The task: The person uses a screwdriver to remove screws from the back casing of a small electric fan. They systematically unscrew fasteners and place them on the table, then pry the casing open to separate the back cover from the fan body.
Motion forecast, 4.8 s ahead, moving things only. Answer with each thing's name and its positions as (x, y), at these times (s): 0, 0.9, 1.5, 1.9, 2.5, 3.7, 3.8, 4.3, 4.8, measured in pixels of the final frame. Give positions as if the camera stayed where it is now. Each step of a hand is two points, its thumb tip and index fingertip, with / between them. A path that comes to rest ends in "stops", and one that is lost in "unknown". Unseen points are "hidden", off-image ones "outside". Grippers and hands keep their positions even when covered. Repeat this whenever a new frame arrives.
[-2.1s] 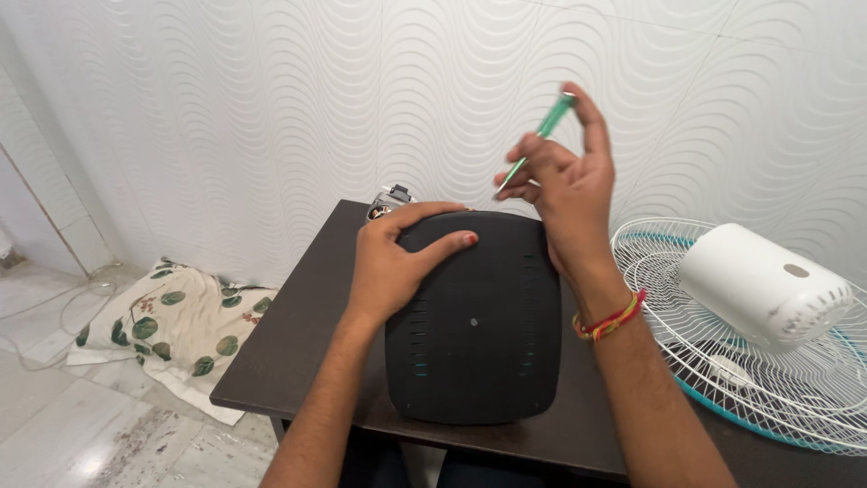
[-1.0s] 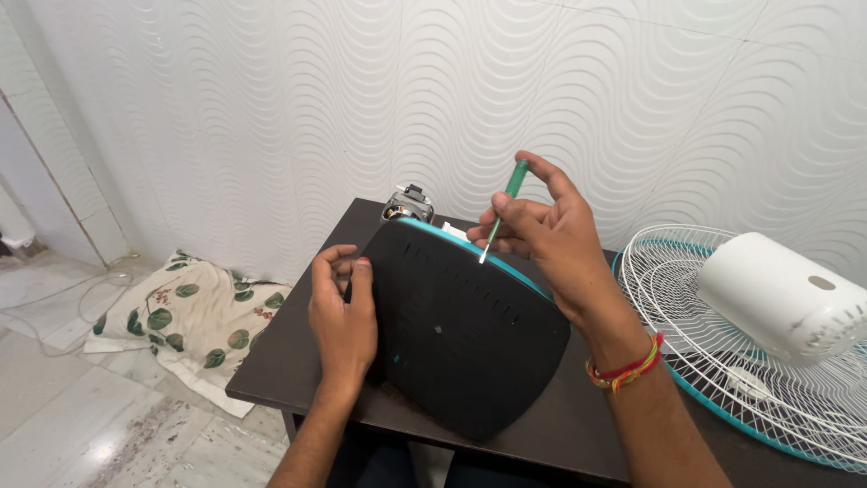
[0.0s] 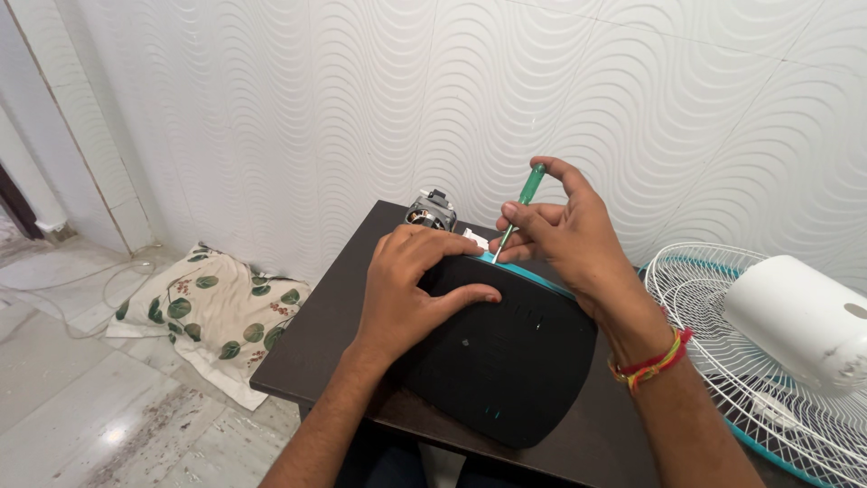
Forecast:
green-handled screwdriver: (520, 207) (513, 197) (504, 207) (591, 197) (638, 341) (592, 186) (572, 185) (610, 169) (588, 173)
black fan base cover: (477, 346) (479, 349) (481, 347) (482, 348) (484, 352) (535, 341) (529, 340) (518, 341) (517, 340)
teal fan body with motor: (499, 266) (501, 268) (488, 260) (503, 267) (508, 270) (497, 235) (491, 232) (512, 232) (544, 238)
left hand: (497, 299)/(476, 255) (498, 297)/(471, 262) (500, 296)/(471, 259) (491, 295)/(463, 262) (480, 283)/(459, 264) (451, 341)/(452, 303) (444, 345)/(446, 296) (526, 270)/(502, 211) (540, 278)/(527, 238)
right hand: (508, 205)/(531, 166) (503, 212)/(521, 139) (500, 235)/(504, 162) (582, 199)/(625, 145) (623, 339)/(663, 332) (580, 209)/(600, 128) (559, 206)/(580, 121) (606, 164)/(606, 139) (581, 169)/(615, 120)

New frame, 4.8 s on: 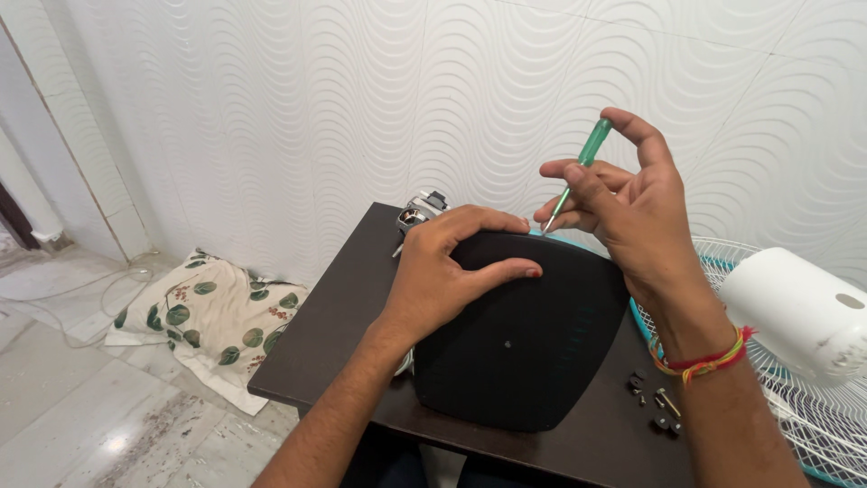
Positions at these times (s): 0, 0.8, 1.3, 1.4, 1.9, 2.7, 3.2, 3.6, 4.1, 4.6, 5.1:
green-handled screwdriver: (580, 169) (549, 183) (555, 176) (556, 173) (569, 161) (666, 232) (609, 297) (574, 289) (566, 285) (580, 280) (583, 285)
black fan base cover: (512, 336) (513, 337) (513, 337) (513, 337) (514, 339) (498, 328) (457, 312) (443, 318) (441, 322) stops
teal fan body with motor: (538, 235) (543, 237) (544, 238) (544, 239) (544, 236) (524, 223) (524, 251) (514, 274) (512, 278) stops
left hand: (534, 274)/(521, 234) (534, 269)/(520, 239) (538, 270)/(524, 243) (538, 272)/(525, 243) (533, 269)/(518, 242) (485, 234)/(474, 218) (386, 207)/(397, 198) (499, 194)/(471, 202) (482, 192)/(461, 205) (485, 196)/(463, 213) (494, 197)/(468, 213)
right hand: (573, 165)/(606, 116) (541, 179)/(543, 146) (544, 175)/(550, 127) (546, 175)/(551, 124) (555, 172)/(577, 90) (666, 227)/(661, 214) (613, 298)/(612, 287) (572, 294)/(559, 283) (543, 294)/(531, 288) (554, 291)/(545, 283) (551, 298)/(544, 293)

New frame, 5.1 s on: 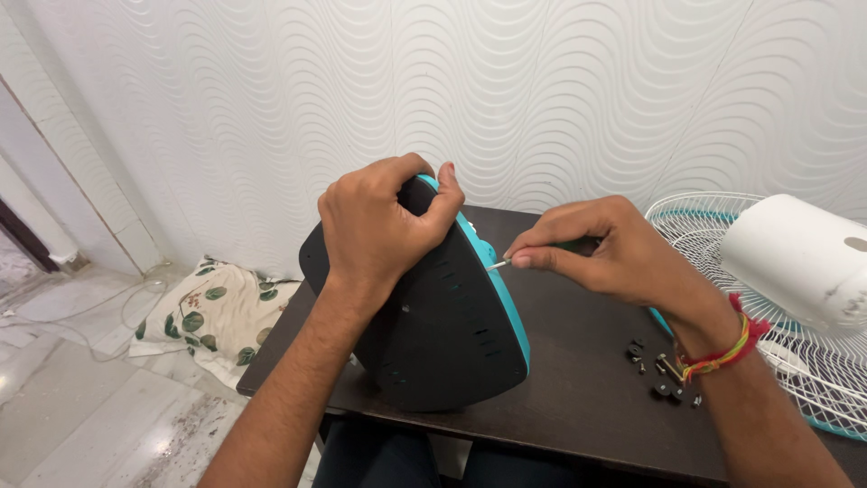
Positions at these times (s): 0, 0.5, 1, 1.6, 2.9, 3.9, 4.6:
green-handled screwdriver: (553, 249) (518, 264) (521, 279) (539, 329) (530, 352) (569, 378) (532, 372)
black fan base cover: (415, 306) (415, 306) (420, 305) (424, 324) (430, 329) (427, 323) (422, 324)
teal fan body with motor: (484, 253) (485, 254) (493, 256) (509, 264) (512, 274) (509, 256) (508, 257)
left hand: (449, 170)/(427, 190) (452, 172)/(430, 190) (461, 177)/(441, 199) (520, 213)/(449, 228) (512, 206)/(468, 225) (532, 324)/(467, 187) (512, 351)/(462, 203)
right hand: (521, 267)/(515, 262) (525, 274)/(520, 259) (532, 288)/(537, 273) (551, 343)/(545, 323) (539, 372)/(536, 358) (541, 371)/(543, 373) (507, 397)/(499, 332)

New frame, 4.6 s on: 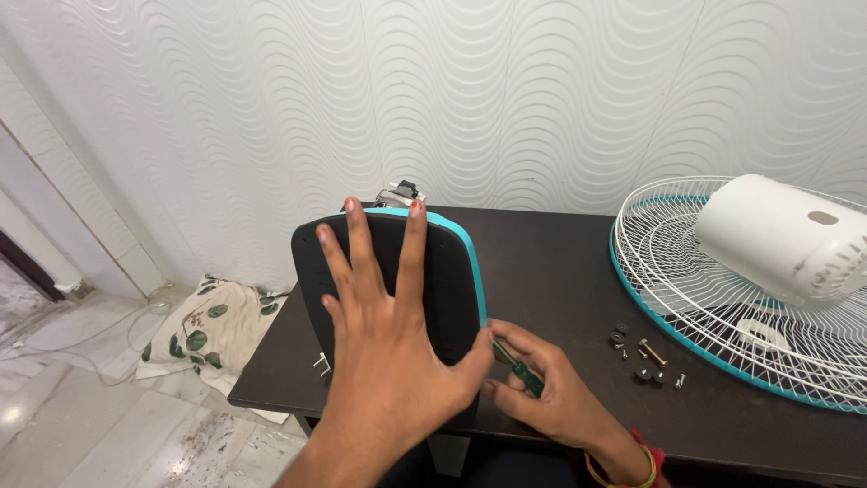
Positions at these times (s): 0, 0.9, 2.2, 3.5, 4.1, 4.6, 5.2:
green-handled screwdriver: (515, 363) (513, 239) (547, 254) (526, 217) (517, 234) (513, 290) (536, 314)
black fan base cover: (390, 323) (382, 314) (388, 323) (386, 320) (382, 323) (385, 342) (403, 347)
teal fan body with motor: (470, 251) (463, 249) (465, 250) (440, 220) (431, 219) (420, 223) (412, 225)
left hand: (483, 343)/(418, 201) (473, 344)/(376, 255) (480, 289)/(409, 202) (267, 220)/(360, 223) (306, 203)/(344, 215) (316, 203)/(344, 232) (320, 214)/(356, 228)
right hand: (490, 389)/(481, 326) (501, 231)/(472, 239) (514, 260)/(505, 234) (492, 240)/(474, 221) (481, 250)/(468, 235) (468, 283)/(462, 257) (486, 310)/(497, 297)

